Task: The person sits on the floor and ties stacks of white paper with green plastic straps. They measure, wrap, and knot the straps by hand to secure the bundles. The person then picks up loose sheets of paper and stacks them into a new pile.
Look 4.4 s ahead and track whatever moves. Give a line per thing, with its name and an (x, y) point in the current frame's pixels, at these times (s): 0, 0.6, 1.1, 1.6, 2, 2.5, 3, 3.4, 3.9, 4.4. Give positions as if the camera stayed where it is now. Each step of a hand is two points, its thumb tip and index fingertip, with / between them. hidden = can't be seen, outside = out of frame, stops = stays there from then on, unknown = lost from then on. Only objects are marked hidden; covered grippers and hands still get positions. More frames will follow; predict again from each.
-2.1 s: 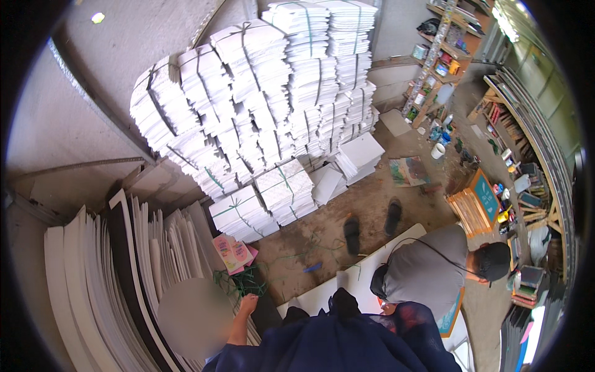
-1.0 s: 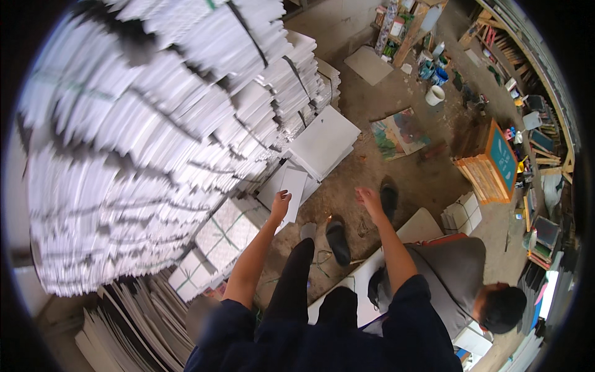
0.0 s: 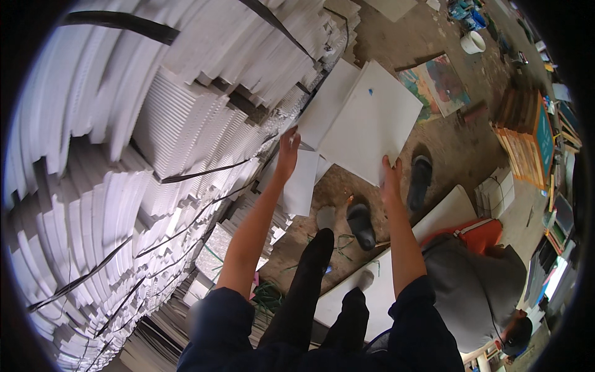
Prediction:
stack of white sheets: (370, 123) (356, 123) (371, 129) (385, 178) (363, 321) (313, 317) (298, 274) (295, 272) stops
left hand: (299, 137)/(296, 129) (323, 123)/(305, 114) (341, 135)/(332, 125) (344, 197)/(340, 180) (339, 336)/(311, 307) (310, 326)/(303, 314) (298, 285)/(289, 279) (296, 285)/(282, 279) (295, 329)/(279, 321) (322, 344)/(309, 333)
right hand: (384, 154)/(389, 152) (373, 156)/(379, 153) (384, 159)/(384, 153) (405, 201)/(413, 187) (383, 333)/(397, 308) (330, 324)/(335, 308) (312, 279)/(314, 267) (317, 275)/(317, 264) (385, 311)/(387, 302) (441, 322)/(439, 314)

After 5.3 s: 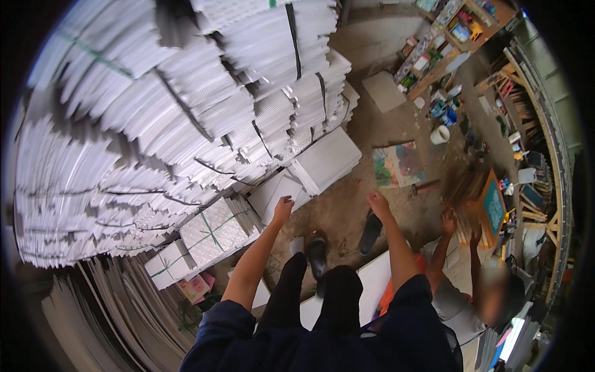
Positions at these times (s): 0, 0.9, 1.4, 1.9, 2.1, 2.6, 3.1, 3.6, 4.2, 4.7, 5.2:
stack of white sheets: (327, 158) (327, 160) (335, 167) (324, 167) (325, 167) (329, 170) (324, 169) (323, 192) (219, 327) (210, 345) (242, 346)
left hand: (292, 201)/(289, 196) (313, 178)/(302, 178) (315, 185)/(307, 178) (307, 186)/(295, 177) (311, 185)/(297, 177) (314, 190)/(298, 184) (306, 181)/(294, 186) (290, 204)/(282, 206) (190, 355)/(192, 340) outside/(207, 370) (215, 358)/(219, 345)
right hand: (368, 196)/(369, 195) (350, 157)/(358, 149) (352, 166)/(361, 156) (348, 161)/(352, 151) (350, 160)/(356, 152) (355, 164)/(360, 152) (342, 158)/(348, 146) (348, 176)/(350, 152) (236, 341)/(230, 306) (222, 362)/(225, 339) (247, 364)/(252, 339)

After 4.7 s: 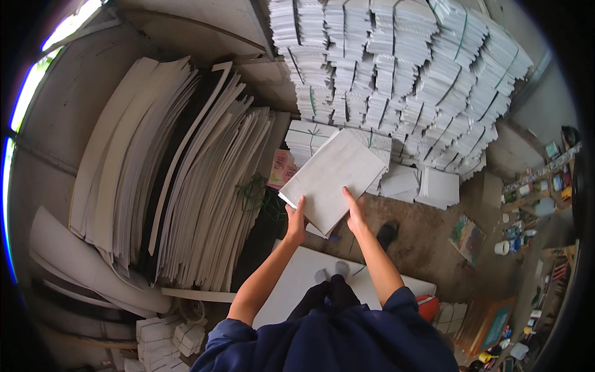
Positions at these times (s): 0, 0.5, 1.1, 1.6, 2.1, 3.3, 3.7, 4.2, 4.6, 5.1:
stack of white sheets: (333, 180) (323, 216) (303, 227) (321, 217) (322, 214) (324, 208) stops
left hand: (298, 196)/(297, 196) (301, 202)/(302, 204) (295, 223)/(292, 218) (314, 217)/(312, 210) (317, 215)/(310, 204) (367, 206)/(365, 201) (406, 196)/(405, 192) (421, 192)/(419, 190) (423, 192)/(421, 187) (423, 179)/(421, 176)
right hand: (345, 189)/(354, 184) (332, 221)/(348, 213) (309, 232)/(321, 231) (326, 221)/(336, 220) (330, 220)/(343, 221) (426, 250)/(423, 248) (445, 235)/(441, 234) (430, 206)/(430, 208) (429, 198)/(428, 204) (437, 195)/(434, 200)

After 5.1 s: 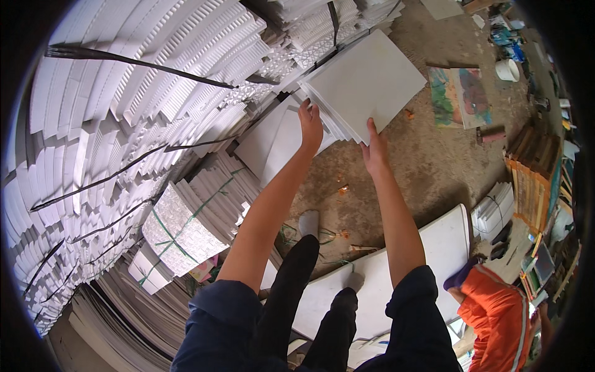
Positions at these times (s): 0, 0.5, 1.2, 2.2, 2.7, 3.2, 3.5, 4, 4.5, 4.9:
stack of white sheets: (364, 86) (362, 88) (370, 177) (263, 314) (259, 268) stops
left hand: (316, 105)/(308, 100) (310, 93)/(292, 82) (319, 213)/(306, 189) (262, 317)/(236, 305) (260, 276)/(237, 266) (263, 320)/(228, 309) (279, 325)/(234, 312) (362, 260)/(320, 243) (343, 138)/(322, 135) (336, 124)/(327, 127)
right hand: (372, 118)/(371, 119) (372, 123)/(372, 125) (390, 220)/(393, 199) (286, 318)/(295, 300) (280, 274)/(286, 259) (313, 315)/(331, 293) (408, 298)/(422, 273) (477, 219)/(471, 202) (382, 122)/(381, 119) (366, 115)/(365, 117)

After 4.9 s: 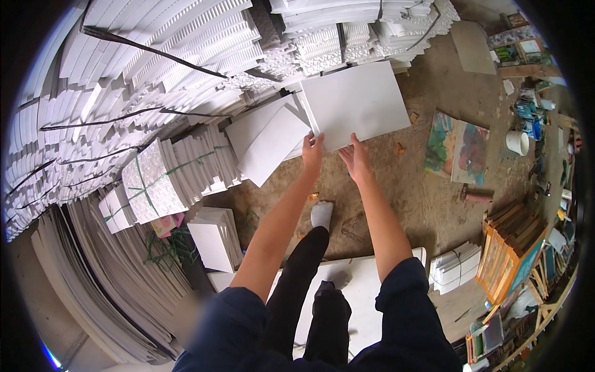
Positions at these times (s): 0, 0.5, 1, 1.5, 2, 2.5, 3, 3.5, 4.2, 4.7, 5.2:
stack of white sheets: (355, 103) (360, 109) (366, 111) (382, 122) (376, 118) (394, 184) outside (164, 348) (203, 286) (213, 246) (203, 244)
left hand: (323, 134)/(315, 135) (307, 128)/(308, 129) (341, 138)/(336, 137) (329, 122)/(326, 122) (343, 123)/(325, 126) (350, 232)/(317, 215) outside (166, 365)/(161, 336) (195, 293)/(191, 278) (206, 260)/(193, 241) (208, 286)/(182, 267)
right hand: (353, 136)/(354, 137) (356, 136)/(362, 130) (372, 132)/(375, 130) (386, 146)/(386, 144) (382, 139)/(378, 135) (411, 232)/(400, 210) outside outside/(203, 358) (209, 299)/(223, 284) (222, 260)/(237, 246) (236, 283)/(258, 272)

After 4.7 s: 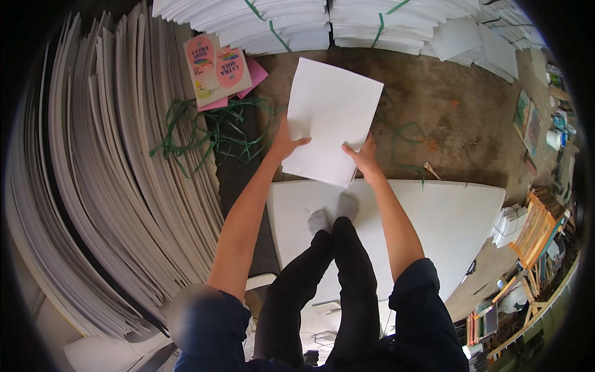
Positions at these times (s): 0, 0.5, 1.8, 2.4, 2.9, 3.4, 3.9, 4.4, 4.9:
thin stack of white sheets: (498, 51) (498, 51) (498, 51) (501, 56) hidden hidden hidden hidden (333, 256)
left hand: (312, 141)/(292, 108) (385, 162)/(358, 100) (495, 73)/(478, 55) (486, 62)/(465, 47) (544, 76)/(526, 63) unknown
right hand: (342, 148)/(369, 131) (459, 153)/(464, 148) (530, 95)/(527, 95) (516, 75)/(513, 76) unknown

